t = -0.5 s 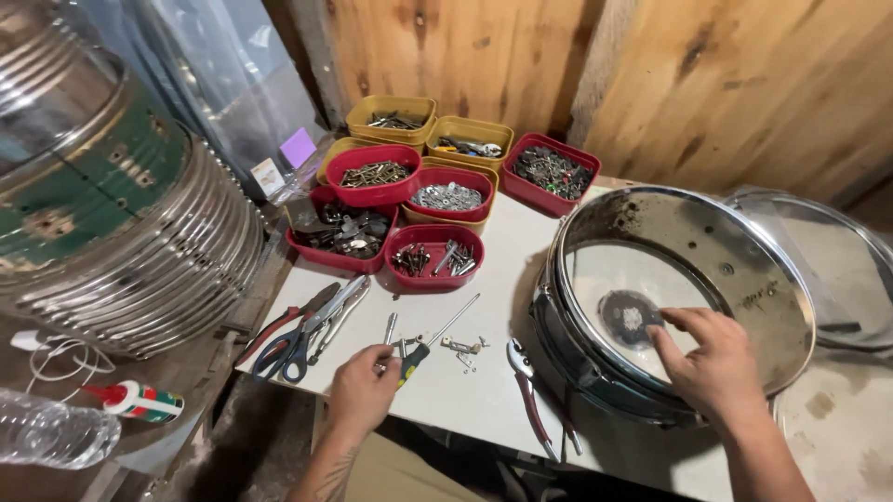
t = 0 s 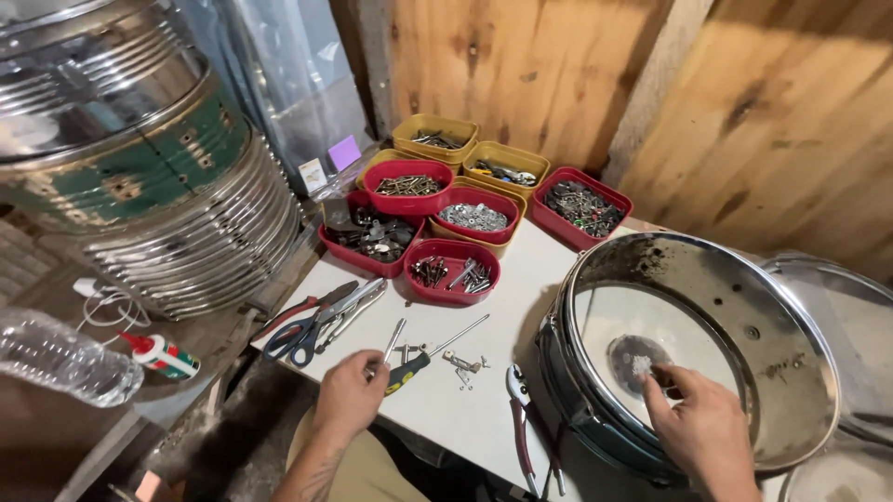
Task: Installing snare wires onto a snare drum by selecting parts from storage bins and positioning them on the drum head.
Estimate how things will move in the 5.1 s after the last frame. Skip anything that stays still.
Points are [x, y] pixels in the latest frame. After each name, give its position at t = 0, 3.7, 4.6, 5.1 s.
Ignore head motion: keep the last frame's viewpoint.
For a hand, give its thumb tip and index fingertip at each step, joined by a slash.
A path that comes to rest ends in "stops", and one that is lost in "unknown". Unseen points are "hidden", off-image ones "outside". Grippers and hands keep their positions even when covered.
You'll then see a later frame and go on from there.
metal snare wires: [858, 365] [869, 336] [649, 397] [647, 493]
left hand: [386, 368]/[382, 355] [344, 349]/[337, 333] [571, 336]/[573, 330] [553, 414]/[562, 403]
right hand: [643, 378]/[653, 370] outside outside/[807, 501] outside

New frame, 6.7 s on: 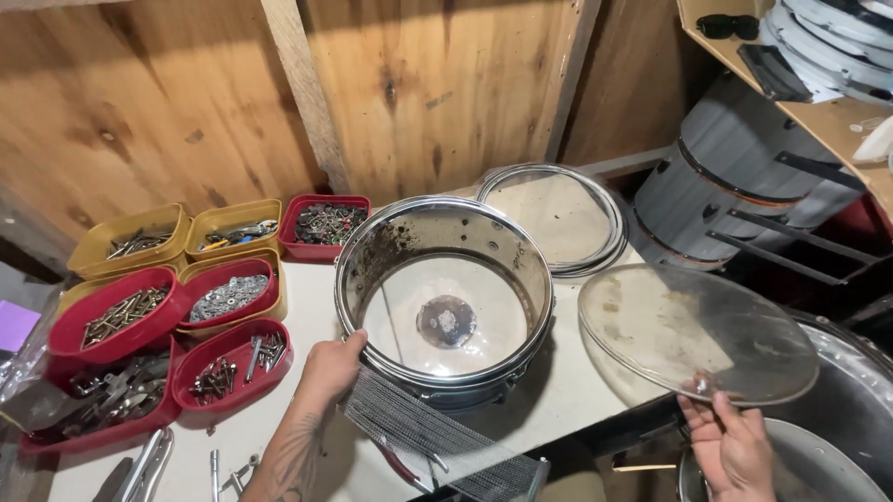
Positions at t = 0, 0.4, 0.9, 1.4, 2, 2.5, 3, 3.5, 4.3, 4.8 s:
metal snare wires: [435, 443] [414, 426] [416, 412] [376, 426] [433, 449] [384, 470] [392, 470] [419, 430] [489, 271] [494, 280]
clear stained drum head: [695, 335] [719, 336] [598, 306] [441, 295] [444, 289] stops
chrome drum hoop: [444, 290] [443, 287] [400, 249] [404, 269] [440, 285] stops
left hand: [362, 330]/[363, 365] [348, 323]/[357, 351] [309, 316]/[320, 338] [306, 333]/[306, 353] [343, 334]/[355, 357] [365, 339]/[375, 354] [363, 339]/[356, 367] [291, 340]/[308, 370] [320, 336]/[323, 342] [338, 322]/[334, 310]
right hand: [716, 393]/[709, 378] [752, 425]/[758, 418] [669, 405]/[668, 383] [507, 361]/[516, 377] [517, 361]/[518, 373] [520, 371]/[533, 376] [510, 379]/[504, 359] [554, 366]/[543, 364] [582, 258]/[579, 255] [579, 263]/[577, 270]

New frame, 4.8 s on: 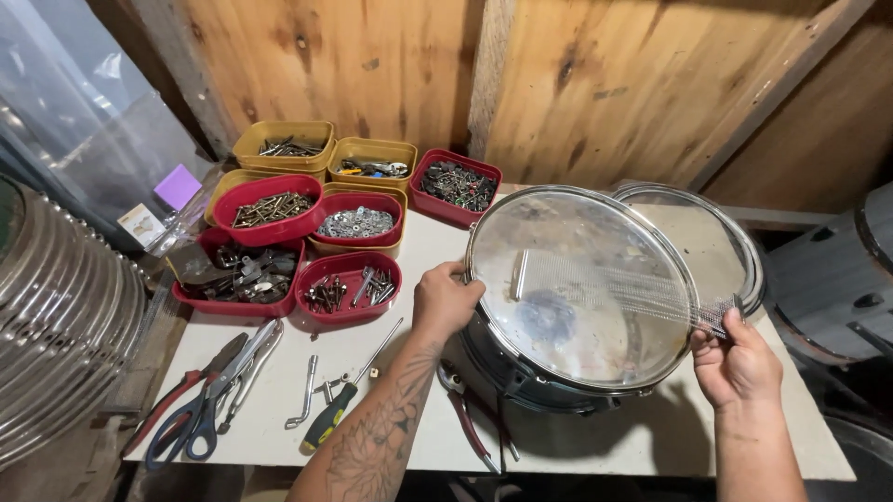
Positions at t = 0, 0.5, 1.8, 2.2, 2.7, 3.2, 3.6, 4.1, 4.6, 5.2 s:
metal snare wires: [621, 294] [602, 301] [571, 277] [591, 273] [582, 276] stops
left hand: [478, 284]/[469, 271] [476, 272]/[465, 267] [495, 342]/[490, 338] [490, 351]/[479, 337] [498, 334]/[485, 315] [493, 338]/[482, 319] [490, 341]/[480, 321] [483, 340]/[472, 320] [298, 357]/[297, 349] [213, 381]/[210, 374]
right hand: [729, 309]/[725, 315] [697, 287]/[696, 280] [650, 235]/[647, 215] [550, 330]/[542, 302] [509, 365]/[511, 314] [507, 366]/[507, 313] [505, 371]/[505, 311] [501, 377]/[504, 312] [555, 365]/[561, 330] [587, 364]/[591, 333]

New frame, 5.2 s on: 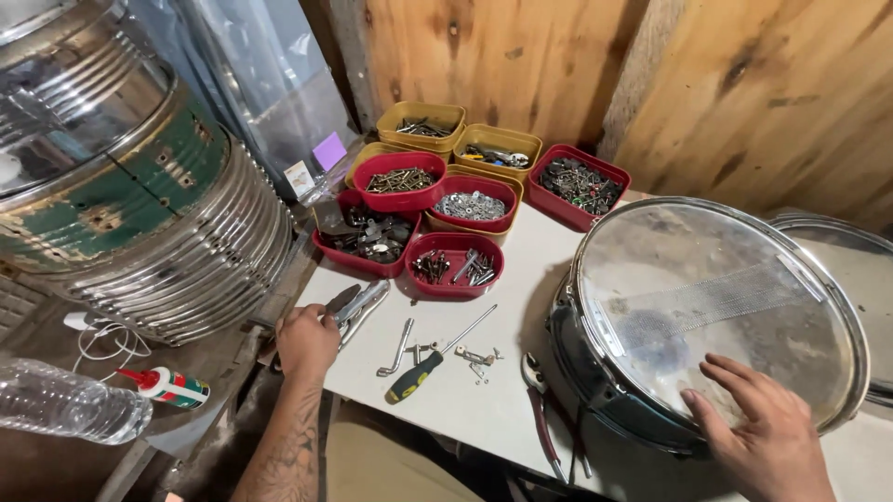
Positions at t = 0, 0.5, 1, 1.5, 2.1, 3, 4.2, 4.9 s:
metal snare wires: [702, 301] [702, 301] [702, 301] [702, 301] [721, 297] [720, 298] [714, 303] [724, 302]
clear plastic strap: hidden hidden hidden hidden [399, 225] [582, 285] [626, 302] [591, 285]
left hand: [326, 319]/[325, 314] [314, 320]/[317, 315] [330, 269]/[326, 263] [370, 246]/[365, 246] [458, 253]/[457, 251] [571, 318]/[574, 317] [611, 317]/[632, 290] [587, 290]/[590, 273]
right hand: [689, 400]/[702, 368] [706, 405]/[725, 373] [715, 406]/[737, 375] [736, 419]/[751, 394] [636, 357]/[608, 297] [635, 334]/[612, 286] [635, 331]/[630, 297] [636, 362]/[603, 303]

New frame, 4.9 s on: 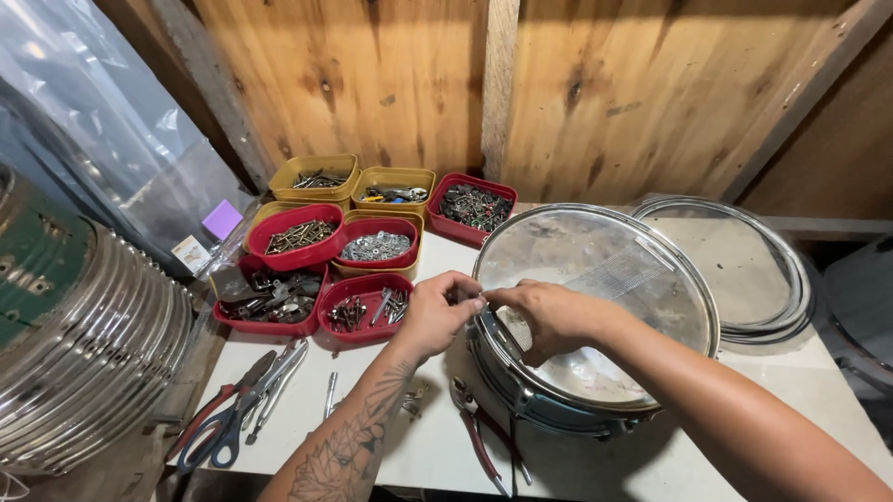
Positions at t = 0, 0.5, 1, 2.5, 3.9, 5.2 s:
metal snare wires: [597, 289] [591, 286] [591, 288] [591, 289] [591, 291] [569, 299]
clear plastic strap: [483, 300] [499, 303] [502, 311] [503, 315] [497, 330] [470, 342]
left hand: [480, 305]/[480, 288] [495, 310]/[511, 303] [502, 316]/[519, 315] [501, 324]/[514, 310] [491, 326]/[491, 326] [460, 337]/[460, 344]
right hand: [535, 361]/[497, 313] [532, 363]/[505, 310] [536, 365]/[505, 312] [537, 360]/[499, 283] [502, 346]/[498, 320] [512, 340]/[495, 318]

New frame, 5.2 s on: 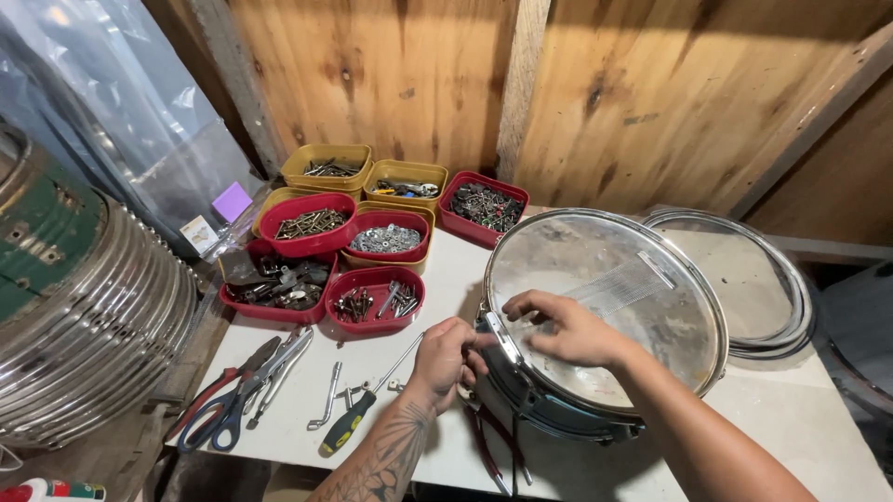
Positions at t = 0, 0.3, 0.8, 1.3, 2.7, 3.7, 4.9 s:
metal snare wires: [583, 301] [587, 301] [589, 301] [591, 301] [603, 294] [604, 298] [613, 294]
left hand: [473, 333]/[473, 340] [470, 332]/[469, 340] [460, 330]/[462, 336] [453, 330]/[453, 336] [465, 335]/[471, 337] [477, 356]/[477, 347] [499, 472]/[480, 424]
right hand: [527, 339]/[510, 316] [504, 373]/[495, 316] [511, 381]/[496, 313] [508, 379]/[498, 320] [521, 327]/[523, 327] [540, 341]/[543, 337] [540, 329]/[549, 332]

